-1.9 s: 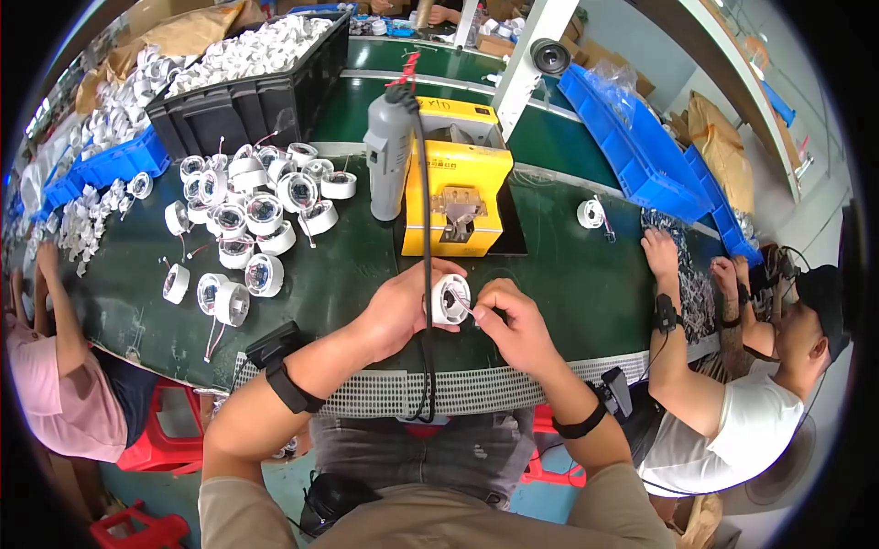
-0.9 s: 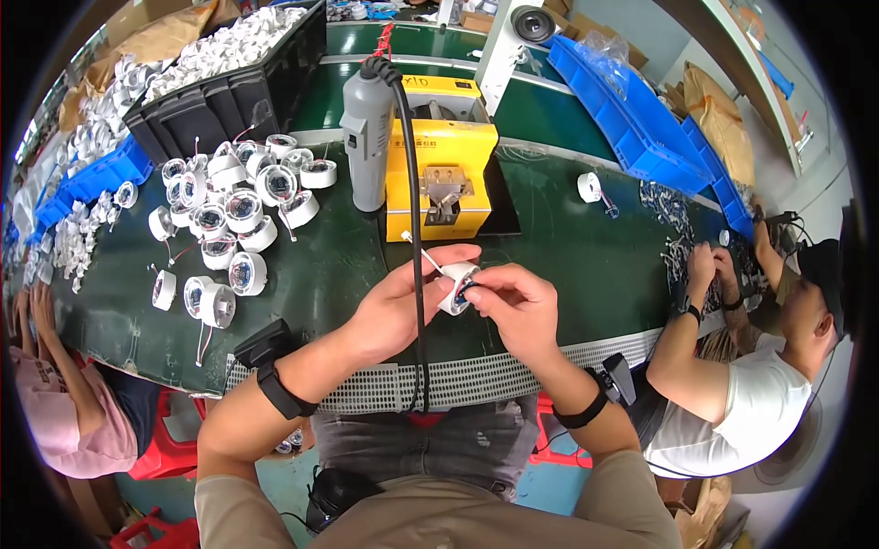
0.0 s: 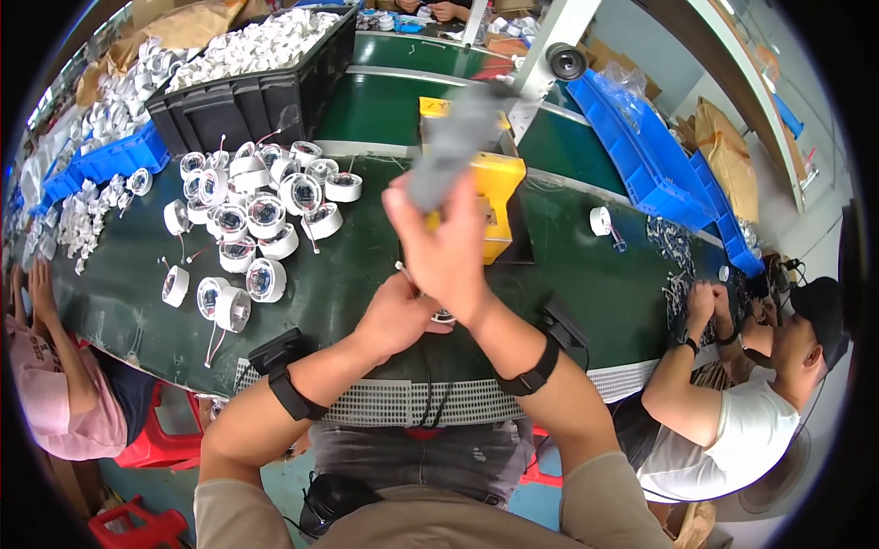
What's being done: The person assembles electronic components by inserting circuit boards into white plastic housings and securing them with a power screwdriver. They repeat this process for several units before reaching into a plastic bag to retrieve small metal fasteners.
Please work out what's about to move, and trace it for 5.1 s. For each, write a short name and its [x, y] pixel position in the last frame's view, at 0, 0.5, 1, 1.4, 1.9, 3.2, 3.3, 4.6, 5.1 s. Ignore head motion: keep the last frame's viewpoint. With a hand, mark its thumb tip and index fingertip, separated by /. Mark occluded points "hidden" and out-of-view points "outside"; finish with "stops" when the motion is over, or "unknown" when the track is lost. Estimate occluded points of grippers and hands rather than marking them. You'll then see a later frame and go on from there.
gray power screwdriver: [453, 144] [573, 150] [570, 150] [569, 222] [552, 222] [396, 178] stops
round white plastic housing: [600, 221] [600, 221] [600, 221] hidden hidden [451, 262] [450, 267] [464, 291] [468, 296]
small circuit board with wires: [619, 246] [619, 246] [619, 246] hidden hidden [492, 305] [494, 315] [472, 296] [468, 299]
left hand: [449, 292]/[456, 281] [450, 296]/[455, 283] [449, 295]/[452, 283] [447, 287]/[450, 281] [447, 288]/[451, 283] [457, 282]/[461, 240] [458, 289]/[460, 250] [463, 287]/[485, 255] [472, 299]/[477, 276]
right hand: [397, 199]/[439, 142] [529, 148]/[542, 136] [525, 149]/[537, 142] [522, 223]/[532, 194] [501, 232]/[511, 205] [494, 271]/[477, 272] [494, 278]/[479, 283] [483, 301]/[480, 286] [486, 272]/[486, 269]

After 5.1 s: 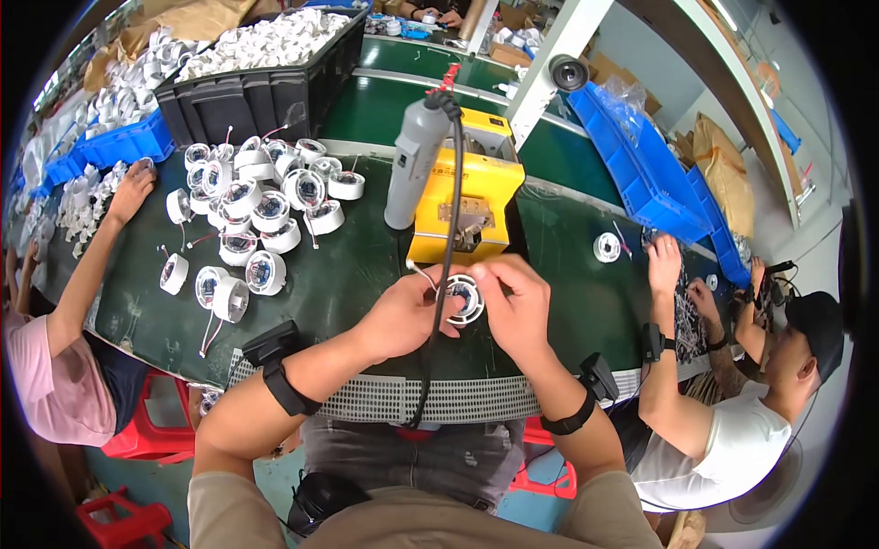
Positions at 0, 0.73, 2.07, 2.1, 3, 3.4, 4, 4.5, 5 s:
gray power screwdriver: [416, 161] [566, 157] [537, 222] [535, 226] [406, 163] stops
round white plastic housing: [461, 299] [441, 298] [438, 294] [438, 295] hidden hidden hidden hidden hidden
round white plastic housing: [607, 247] [607, 247] [607, 247] [607, 247] [485, 315] [454, 299] [444, 294] [450, 276] [468, 294]
small circuit board with wires: [461, 299] [441, 300] [438, 295] [438, 296] hidden hidden hidden hidden hidden
small circuit board with wires: hidden hidden hidden hidden hidden hidden hidden [479, 285] [465, 297]
left hand: [465, 299]/[471, 278] [442, 291]/[448, 282] [443, 283]/[450, 278] [444, 283]/[450, 277] [480, 309]/[490, 289] [450, 279]/[473, 268] [430, 259]/[459, 271] [428, 257]/[449, 247] [455, 289]/[476, 252]
right hand: [480, 273]/[480, 271] [512, 158]/[536, 141] [469, 242]/[491, 211] [468, 245]/[490, 213] [458, 324]/[489, 277] [475, 287]/[469, 261] [446, 317]/[457, 327] [483, 291]/[486, 277] [460, 305]/[482, 297]

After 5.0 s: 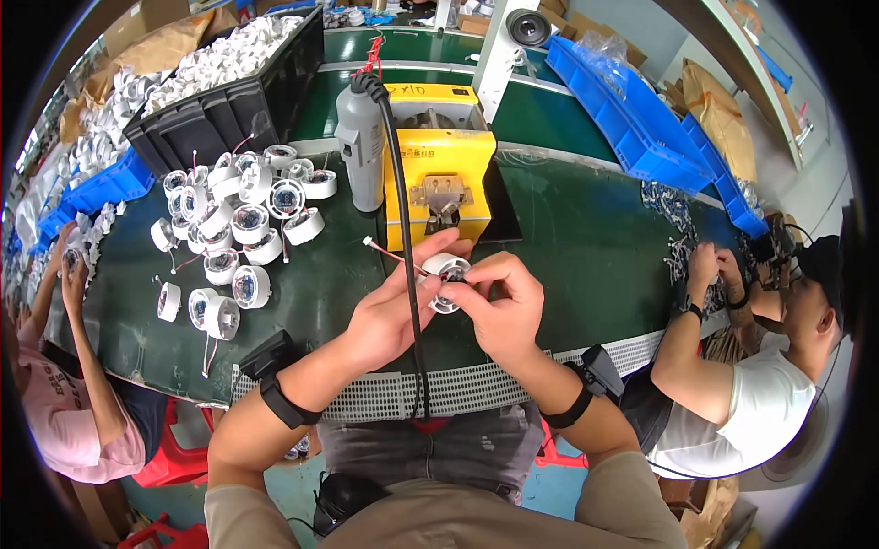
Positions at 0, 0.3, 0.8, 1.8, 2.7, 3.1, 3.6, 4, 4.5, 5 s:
gray power screwdriver: [360, 144] [360, 144] [513, 116] [536, 161] [501, 187] [349, 152] stops
round white plastic housing: [445, 281] [446, 287] [423, 293] [417, 283] [418, 286] hidden hidden hidden hidden hidden
round white plastic housing: hidden hidden hidden [592, 203] [592, 203] [604, 201] [455, 303] [428, 287] [424, 286] [425, 276]
small circuit board with wires: [452, 281] [450, 287] [434, 294] [430, 284] [430, 286] hidden hidden hidden hidden hidden
small circuit board with wires: hidden hidden hidden hidden hidden hidden hidden [465, 333] [471, 308] [478, 281]
left hand: [435, 276]/[456, 233] [453, 297]/[455, 252] [437, 287]/[446, 273] [428, 275]/[436, 263] [433, 270]/[443, 262] [242, 196]/[211, 180] [447, 272]/[474, 272] [433, 264]/[447, 260] [407, 240]/[444, 261] [411, 243]/[442, 245]
right hand: [448, 290]/[469, 280] [454, 276]/[464, 253] [447, 158]/[483, 105] [479, 182]/[506, 140] [443, 223]/[461, 188] [590, 199]/[617, 190] [442, 326]/[467, 291] [462, 289]/[448, 285] [447, 301]/[461, 300] [467, 285]/[472, 260]

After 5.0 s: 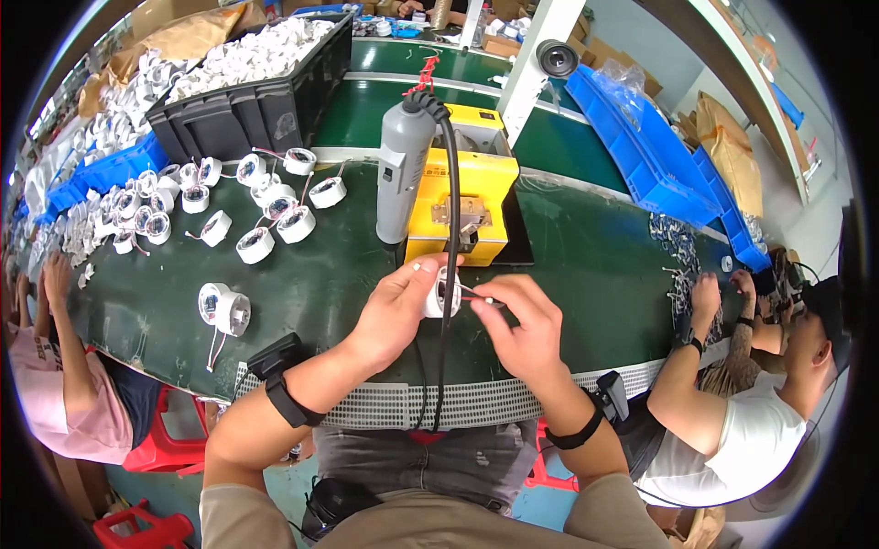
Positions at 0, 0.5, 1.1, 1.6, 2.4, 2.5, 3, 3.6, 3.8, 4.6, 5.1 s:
gray power screwdriver: [402, 170] [402, 170] [402, 170] [560, 145] [541, 214] [534, 217] [522, 220] [509, 233] [556, 239] [494, 205] [468, 203]
round white plastic housing: [441, 292] [459, 302] [452, 306] [444, 304] [441, 302] [442, 302] [442, 303] [437, 302] [361, 250] hidden hidden
small circuit board with wires: [490, 301] [464, 306] [454, 307] [445, 305] [442, 303] [444, 303] [443, 304] [439, 303] hidden hidden hidden
white housing with clear cap: [232, 313] [232, 313] [232, 313] [232, 313] [232, 313] [232, 313] [232, 313] [232, 313] [232, 313] [232, 313] [196, 273]
white housing with clear cap: [213, 302] [213, 302] [213, 302] [213, 302] [213, 302] [213, 302] [213, 302] [213, 302] [213, 302] [213, 302] [180, 280]
left hand: [430, 259]/[458, 263] [449, 287]/[478, 264] [457, 312]/[457, 286] [447, 296]/[454, 288] [444, 293]/[452, 286] [443, 292]/[454, 290] [446, 297]/[452, 288] [447, 294]/[452, 288] [363, 247]/[352, 226] unknown
right hand: [479, 303]/[487, 280] [467, 310]/[469, 294] [464, 262]/[479, 220] [512, 149]/[531, 126] [503, 214]/[511, 188] [494, 225]/[502, 197] [486, 228]/[495, 203] [465, 247]/[471, 217] [506, 253]/[510, 214] [463, 241]/[490, 211] [435, 240]/[458, 212]

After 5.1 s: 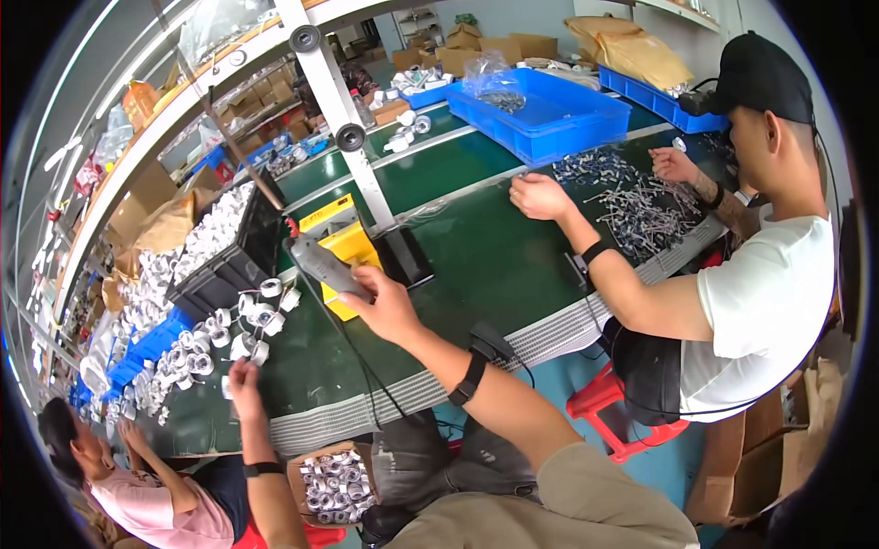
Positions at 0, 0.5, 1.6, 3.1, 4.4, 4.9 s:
gray power screwdriver: [327, 269] [300, 273] [300, 273] [300, 273] [300, 273] [317, 234]
round white plastic housing: hidden hidden [371, 332] [363, 337] [386, 343] [393, 340]
small circuit board with wires: hidden hidden [401, 326] [395, 321] [387, 343] [394, 341]
white housing with clear cap: [239, 382] [247, 343] stops
white housing with clear cap: [228, 387] [199, 388] stops
left hand: [251, 366]/[243, 356] [280, 373]/[277, 371] [382, 348]/[357, 312] [347, 323]/[372, 313] [383, 336]/[388, 315] [385, 334]/[397, 325]
right hand: [344, 297]/[357, 273] [437, 197]/[451, 181] [381, 311]/[384, 291] [392, 330]/[384, 318] [389, 336]/[386, 318] [331, 245]/[338, 212]

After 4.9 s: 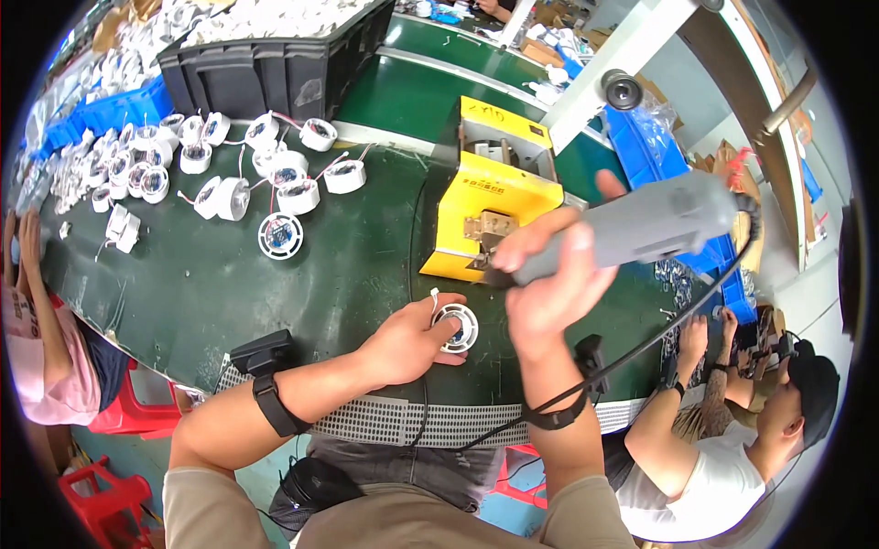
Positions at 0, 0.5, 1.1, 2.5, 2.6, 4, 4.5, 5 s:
gray power screwdriver: [632, 231] [615, 193] [619, 193] [612, 244] [609, 247] [598, 278] [594, 274] [697, 191]
round white plastic housing: [456, 328] [455, 326] [456, 326] [442, 304] stops
small circuit board with wires: [456, 329] [455, 329] [456, 329] [442, 305] stops
left hand: [459, 320]/[463, 306] [456, 317]/[460, 303] [457, 317]/[462, 304] [441, 296]/[448, 283] [442, 296]/[448, 284] [442, 287]/[454, 288] [445, 293]/[455, 288] [442, 297]/[448, 285]
right hand: [573, 219]/[589, 172] [574, 176]/[578, 157] [578, 176]/[583, 159] [567, 232]/[565, 204] [558, 241]/[558, 210] [562, 273]/[557, 231] [551, 270]/[552, 228] [703, 171]/[689, 137]

